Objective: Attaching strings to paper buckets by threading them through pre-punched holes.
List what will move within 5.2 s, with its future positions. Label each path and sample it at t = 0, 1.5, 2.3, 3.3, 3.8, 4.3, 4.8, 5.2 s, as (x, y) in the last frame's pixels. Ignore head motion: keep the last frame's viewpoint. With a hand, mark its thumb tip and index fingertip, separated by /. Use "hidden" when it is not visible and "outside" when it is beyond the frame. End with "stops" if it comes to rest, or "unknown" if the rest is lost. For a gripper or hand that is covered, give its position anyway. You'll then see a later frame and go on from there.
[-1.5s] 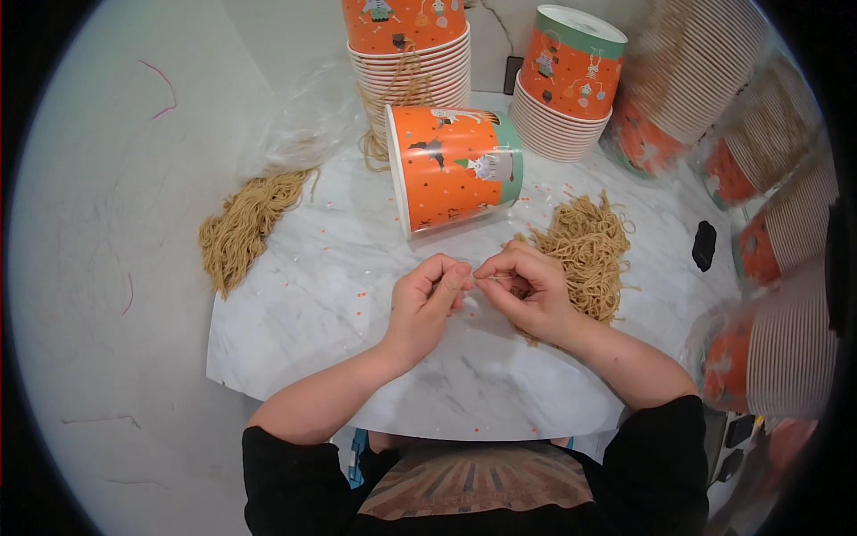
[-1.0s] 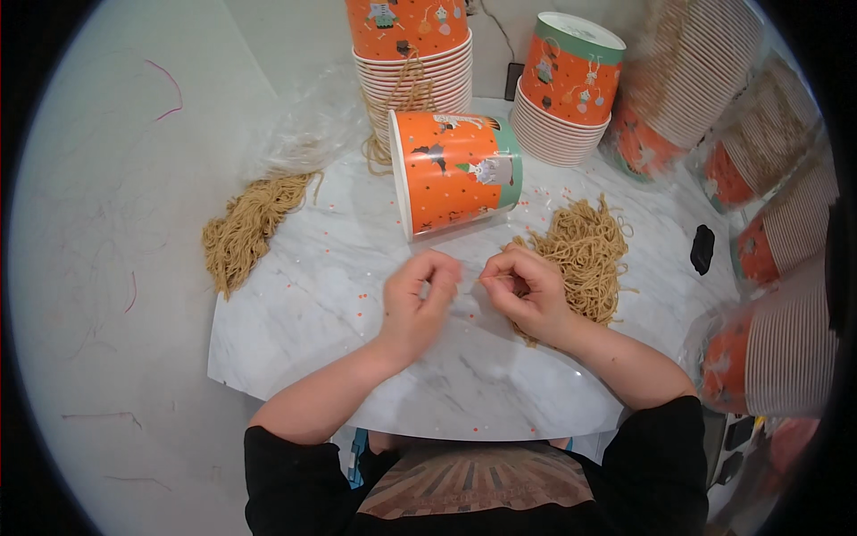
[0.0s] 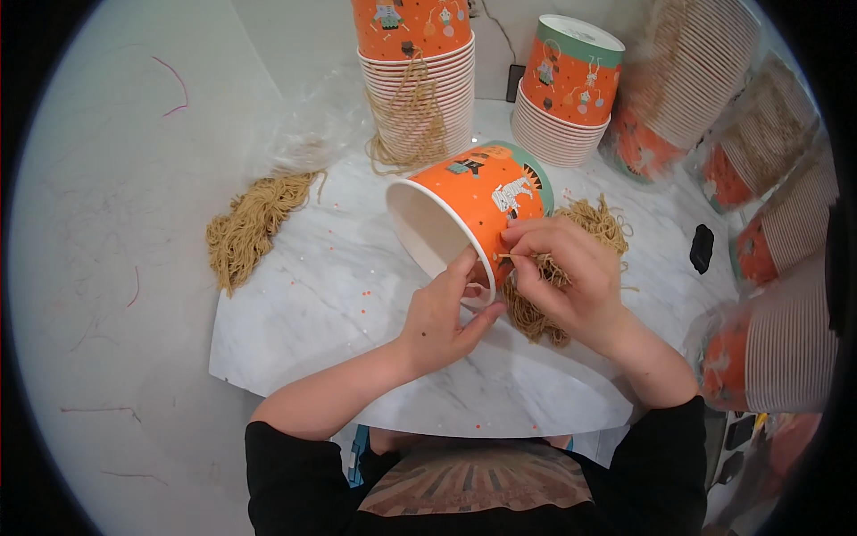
orange paper bucket: (469, 214) (449, 234) (493, 266) (569, 418) (566, 382) (542, 379) (534, 381) (526, 371)
tan twine string: (506, 257) (499, 275) (507, 280) (509, 313) (411, 327) (432, 325) (449, 276) (463, 263)
left hand: (496, 307)/(477, 241) (473, 298)/(477, 283) (457, 295)/(459, 294) (496, 328)/(527, 296) (426, 261)/(468, 178) (462, 289)/(471, 278) (465, 285)/(457, 276) (474, 279)/(466, 264)
right hand: (522, 260)/(527, 247) (506, 300)/(508, 281) (532, 287)/(523, 266) (539, 353)/(526, 342) (528, 317)/(519, 307) (508, 308)/(499, 296) (511, 288)/(509, 279) (518, 260)/(514, 259)

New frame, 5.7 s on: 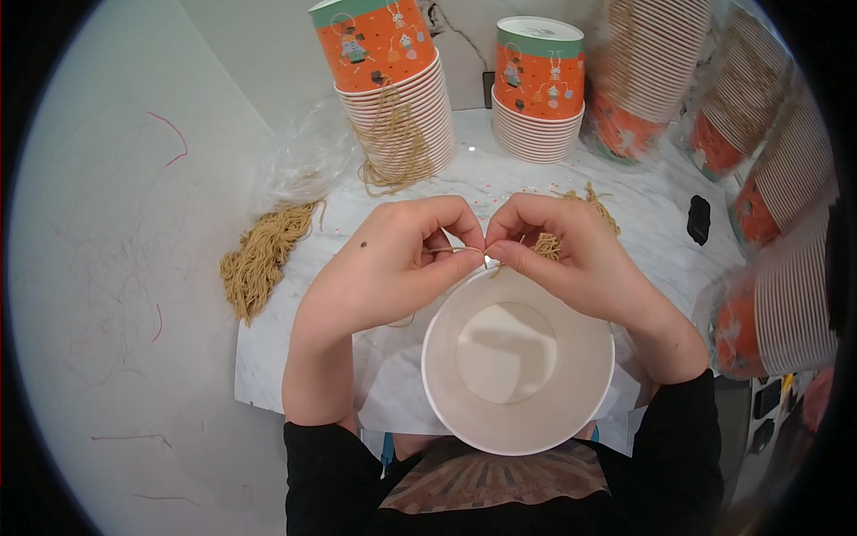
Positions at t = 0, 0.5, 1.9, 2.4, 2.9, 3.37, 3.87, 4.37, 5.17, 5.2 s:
orange paper bucket: (517, 358) (511, 356) (511, 355) (508, 352) (508, 352) (508, 352) (498, 337) (506, 320) stops
tan twine string: (458, 251) (459, 251) (419, 308) (420, 305) (420, 305) (422, 298) (499, 235) (501, 211) stops
left hand: (471, 261)/(466, 254) (472, 264)/(465, 252) (485, 254)/(487, 249) (484, 239)/(480, 240) (481, 240)/(483, 240) (489, 242)/(492, 239) (488, 216)/(496, 210) (487, 200)/(490, 188) (477, 212)/(481, 195) (476, 212)/(481, 194)
right hand: (499, 250)/(499, 244) (497, 256)/(495, 247) (517, 257)/(522, 246) (497, 271)/(514, 250) (504, 255)/(511, 244) (507, 254)/(512, 243) (508, 244)/(514, 231) (517, 211)/(526, 203) (513, 217)/(520, 200) (513, 216)/(520, 199)

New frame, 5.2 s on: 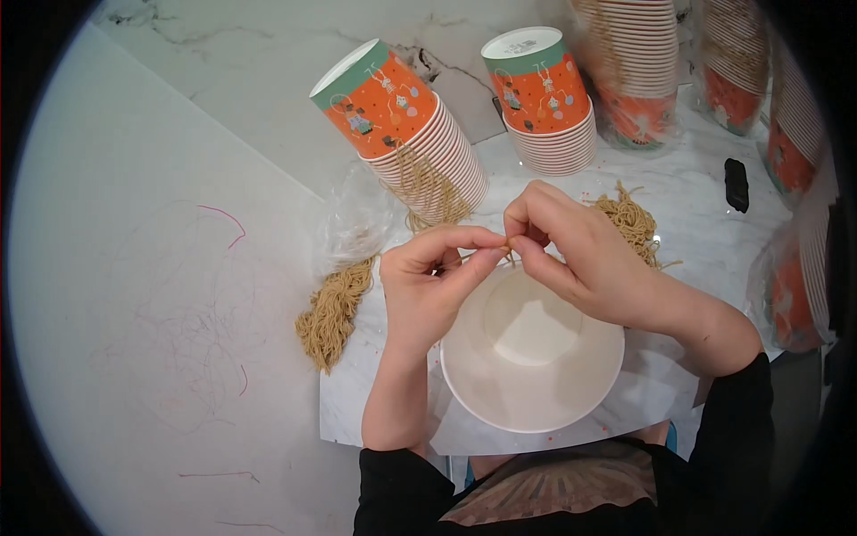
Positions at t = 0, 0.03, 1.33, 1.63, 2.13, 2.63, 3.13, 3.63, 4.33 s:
orange paper bucket: (532, 342) (531, 342) (542, 345) (542, 347) (537, 347) (537, 354) (541, 354) (536, 359) (536, 368)
tan twine string: (509, 251) (508, 251) (510, 252) (512, 253) (511, 254) (512, 258) (505, 265) (505, 271) (507, 279)
left hand: (493, 252)/(492, 236) (492, 252)/(492, 235) (500, 245)/(465, 252) (503, 249)/(480, 252) (501, 270)/(501, 257) (504, 258)/(502, 259) (493, 263)/(495, 262) (493, 269)/(491, 266) (483, 270)/(482, 272)
right hand: (522, 251)/(525, 234) (522, 250)/(525, 233) (524, 252)/(524, 242) (518, 251)/(523, 250) (516, 251)/(517, 253) (524, 257)/(526, 247) (520, 272)/(530, 258) (517, 284)/(532, 265) (530, 287)/(540, 276)

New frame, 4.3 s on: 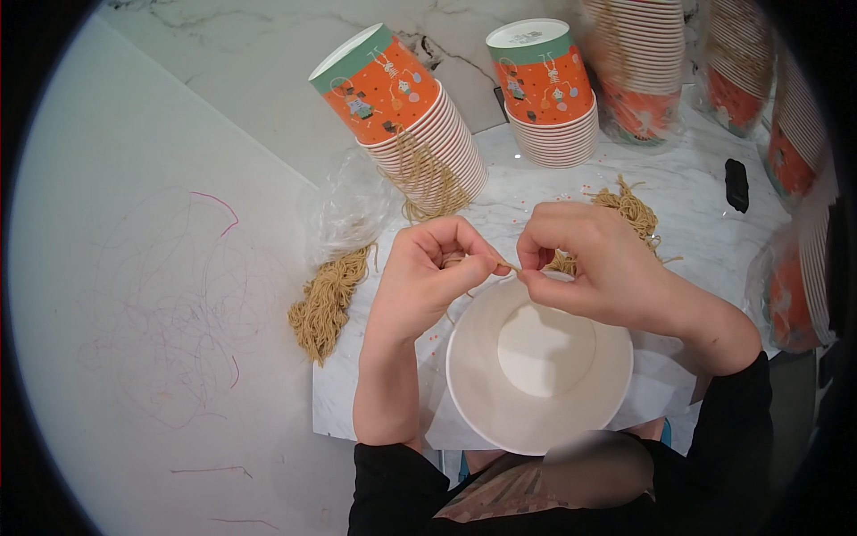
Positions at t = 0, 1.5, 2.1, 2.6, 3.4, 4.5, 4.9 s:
orange paper bucket: (540, 360) (528, 365) (529, 364) (529, 363) (514, 374) (525, 361) (498, 332)
tan twine string: (512, 268) (519, 257) (523, 263) (515, 249) (500, 246) (557, 218) (570, 184)
left hand: (487, 258)/(485, 260) (504, 240)/(504, 239) (504, 248)/(501, 247) (497, 232)/(491, 234) (491, 225)/(485, 222) (510, 283)/(500, 273) (464, 267)/(456, 264)
right hand: (535, 277)/(545, 266) (516, 248)/(524, 252) (523, 251)/(523, 257) (526, 255)/(523, 259) (514, 268)/(513, 288) (617, 97)/(606, 108) (700, 58)/(688, 54)

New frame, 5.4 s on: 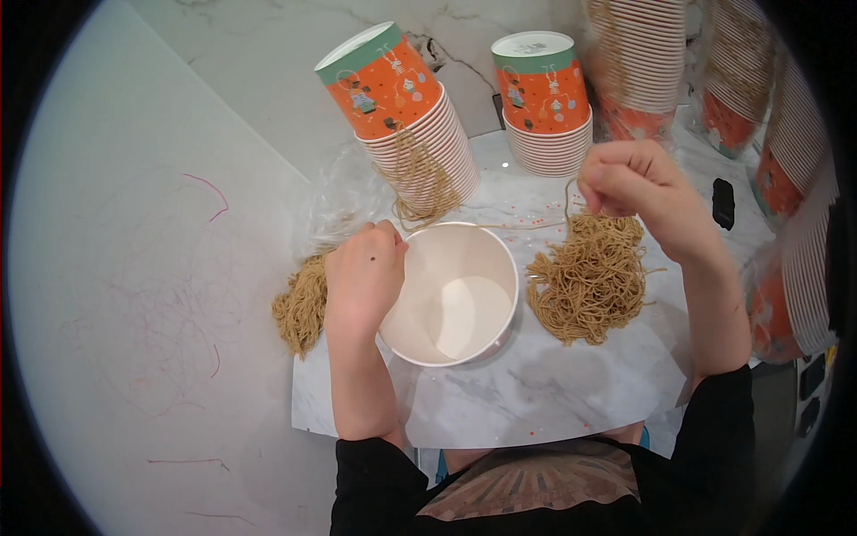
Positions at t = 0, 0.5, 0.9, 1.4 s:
tan twine string: (516, 226) (527, 254) (486, 241) (477, 238)
left hand: (399, 247)/(391, 245) (517, 281)/(521, 253) (497, 284)/(498, 277) (502, 284)/(495, 294)
right hand: (592, 174)/(597, 208) (551, 243)/(562, 264) (534, 247)/(525, 254) (531, 285)/(535, 277)

